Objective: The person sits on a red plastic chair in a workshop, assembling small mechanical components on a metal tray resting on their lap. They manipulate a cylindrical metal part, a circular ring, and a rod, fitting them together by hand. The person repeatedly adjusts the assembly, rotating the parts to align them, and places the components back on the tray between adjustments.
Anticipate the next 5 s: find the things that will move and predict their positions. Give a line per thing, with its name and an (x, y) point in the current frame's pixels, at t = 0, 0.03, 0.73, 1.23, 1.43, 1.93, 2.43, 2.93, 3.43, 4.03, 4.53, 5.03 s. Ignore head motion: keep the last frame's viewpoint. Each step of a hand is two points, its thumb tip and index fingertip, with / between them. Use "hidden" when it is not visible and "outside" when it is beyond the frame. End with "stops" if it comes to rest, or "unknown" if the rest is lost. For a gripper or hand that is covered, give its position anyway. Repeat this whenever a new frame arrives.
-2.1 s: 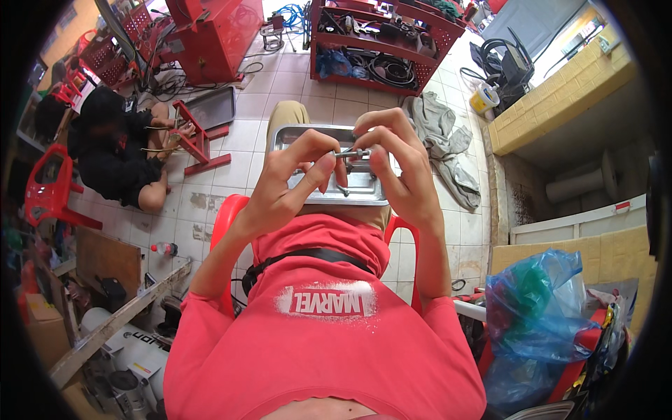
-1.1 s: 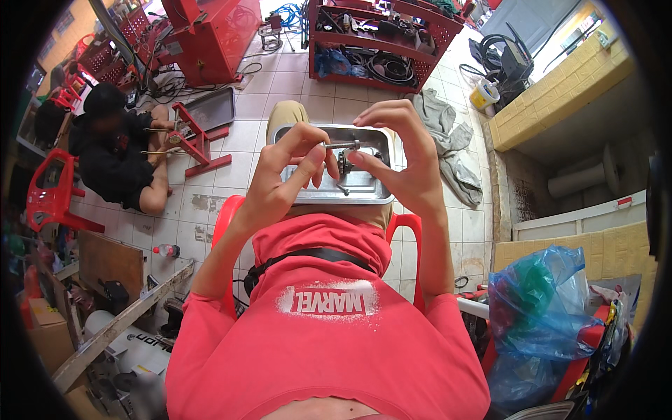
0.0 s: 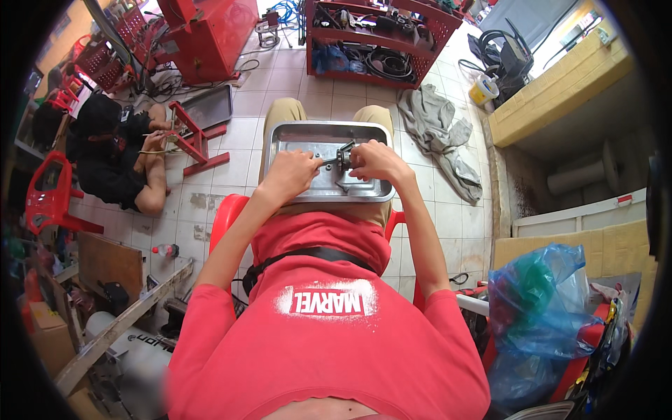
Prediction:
long silver bolt: hidden hidden hidden hidden hidden hidden hidden (293, 170) (293, 170) (328, 150) (335, 139) (338, 141)
dark cylindrical metal part with flange: (352, 161) (351, 160) (352, 164) (352, 178) (350, 181) (350, 181) (350, 181) (350, 171) (345, 177) (354, 177) stops
short dark bolt: hidden hidden hidden hidden (347, 166) (345, 146) (339, 154) hidden hidden hidden hidden hidden
left hand: (318, 174)/(314, 166) (317, 177)/(313, 169) (318, 168)/(315, 151) (312, 186)/(309, 173) (312, 185)/(309, 170) (312, 185)/(307, 168) (319, 188)/(323, 181) (329, 181)/(333, 169) (330, 193)/(329, 187) (322, 149)/(321, 141) (324, 137)/(317, 130) (323, 141)/(312, 135)
right hand: (354, 174)/(360, 168) (353, 174)/(359, 169) (350, 157)/(347, 147) (353, 156)/(352, 153) (347, 156)/(352, 153) (345, 150)/(349, 145) (344, 152)/(344, 147) (349, 181)/(345, 152) (343, 172)/(342, 157) (344, 144)/(345, 146) (345, 145)/(351, 137) (336, 149)/(351, 133)

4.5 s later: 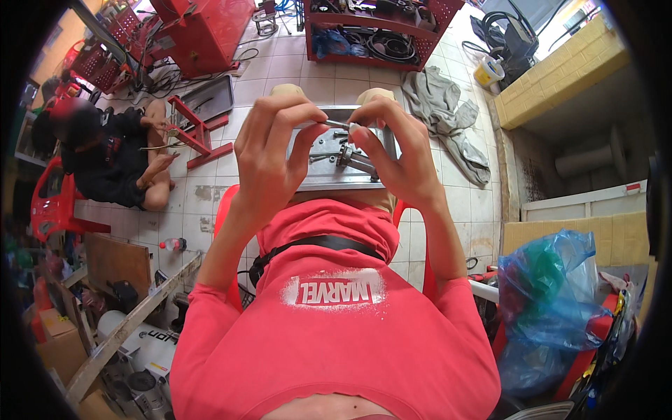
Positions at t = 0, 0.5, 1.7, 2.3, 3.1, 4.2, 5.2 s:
long silver bolt: (337, 124) (341, 126) (354, 122) (350, 132) (356, 126) (344, 125) (339, 106)
left hand: (324, 122)/(316, 115) (324, 126)/(312, 121) (342, 128)/(351, 126) (333, 126)/(353, 136) (338, 127)/(351, 138) (334, 125)/(340, 150) (327, 117)/(324, 122)
right hand: (347, 130)/(354, 121) (338, 134)/(354, 117) (343, 133)/(353, 117) (340, 143)/(350, 126) (340, 138)/(357, 133) (344, 133)/(346, 116) (334, 134)/(336, 106)

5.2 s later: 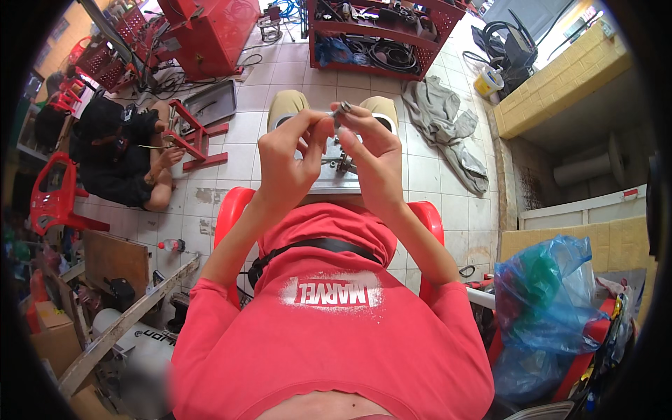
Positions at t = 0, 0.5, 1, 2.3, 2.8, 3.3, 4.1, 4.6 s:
long silver bolt: (340, 111) (335, 107) (331, 114) (338, 118) (336, 124) (344, 147) (357, 185) (367, 171)
small metal ring nut: hidden hidden hidden hidden hidden (352, 145) (362, 184) (364, 172)
left hand: (329, 122)/(326, 126) (324, 117)/(319, 118) (320, 119)/(313, 113) (328, 126)/(327, 114) (332, 130)/(327, 120) (350, 154)/(343, 140) (356, 190)/(352, 170) (359, 183)/(349, 167)
right hand: (335, 137)/(338, 111) (349, 115)/(342, 116) (344, 117)/(337, 113) (348, 121)/(352, 118) (342, 128)/(345, 128) (359, 150)/(362, 141) (371, 188)/(375, 169) (368, 180)/(373, 161)

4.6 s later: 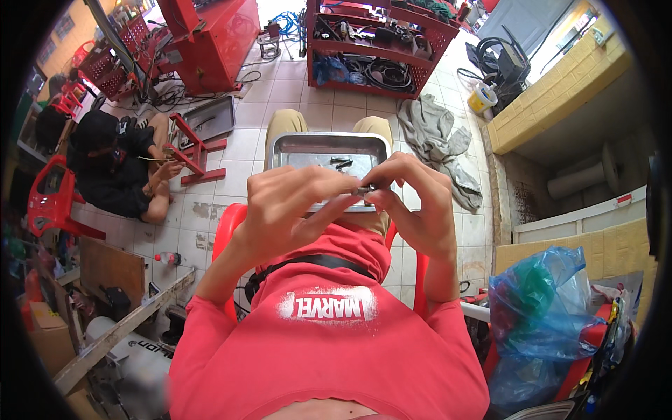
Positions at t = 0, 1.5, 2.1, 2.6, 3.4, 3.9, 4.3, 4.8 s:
long silver bolt: (362, 190) (375, 243) (364, 261) (365, 250) (367, 208) (342, 188) (344, 181) (355, 182)
small metal ring nut: (360, 191) hidden hidden hidden hidden (342, 188) (348, 182) (348, 183)
left hand: (355, 201)/(346, 186) (367, 247)/(364, 233) (363, 268)/(358, 251) (359, 258)/(346, 240) (343, 210)/(340, 200) (337, 196)/(329, 183) (335, 184)/(330, 175) (326, 182)/(325, 176)
right hand: (364, 198)/(368, 181) (376, 251)/(381, 237) (365, 273)/(376, 253) (366, 260)/(371, 244) (359, 214)/(369, 201) (355, 194)/(362, 181) (357, 187)/(363, 173) (359, 188)/(363, 173)

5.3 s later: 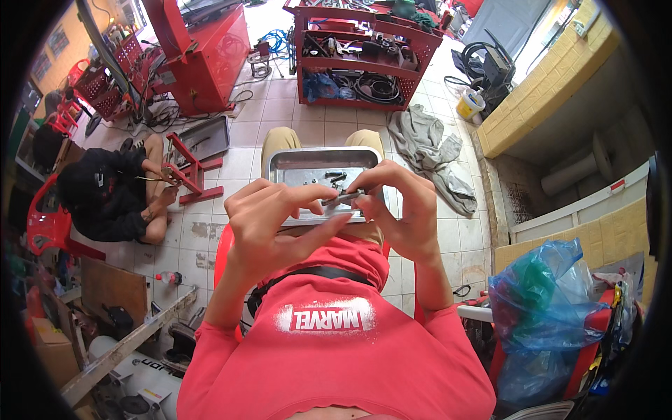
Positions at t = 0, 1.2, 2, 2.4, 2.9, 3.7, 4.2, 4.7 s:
long silver bolt: (342, 198) (341, 203) (344, 204) (344, 200) (350, 203) (347, 192) (347, 186) (352, 189)
small metal ring nut: (336, 201) (327, 204) (327, 205) (331, 200) (334, 207) (331, 192) (329, 186) (336, 191)
left hand: (333, 210)/(326, 197) (332, 210)/(326, 196) (332, 206)/(321, 205) (328, 203)/(323, 196) (330, 207)/(323, 197) (336, 205)/(323, 179) (339, 197)/(323, 175) (338, 200)/(323, 183)

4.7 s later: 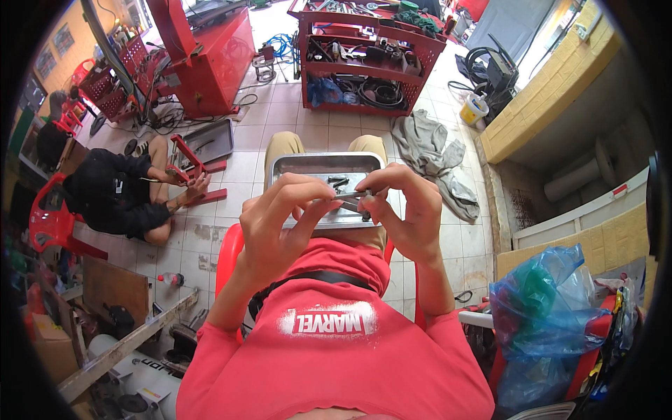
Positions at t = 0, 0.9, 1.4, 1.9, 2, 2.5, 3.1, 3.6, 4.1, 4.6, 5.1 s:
long silver bolt: (351, 195) (350, 185) (361, 171) (333, 204) hidden hidden hidden hidden hidden hidden hidden
small metal ring nut: (335, 197) (328, 189) (320, 188) (312, 212) (310, 215) (312, 221) hidden hidden hidden hidden hidden
left hand: (337, 207)/(322, 190) (332, 198)/(321, 185) (328, 195)/(317, 181) (313, 214)/(308, 209) (312, 217)/(308, 209) (308, 216)/(302, 200) (317, 224)/(317, 211) (326, 235)/(323, 225) (325, 239)/(322, 229) stops
right hand: (359, 201)/(359, 185) (359, 193)/(360, 178) (370, 177)/(370, 160) (337, 203)/(335, 197) (334, 211)/(332, 205) (340, 202)/(340, 198) (418, 133)/(421, 123) (371, 112)/(367, 97) (366, 120)/(361, 107) (368, 117)/(362, 105) (405, 125)/(401, 107)

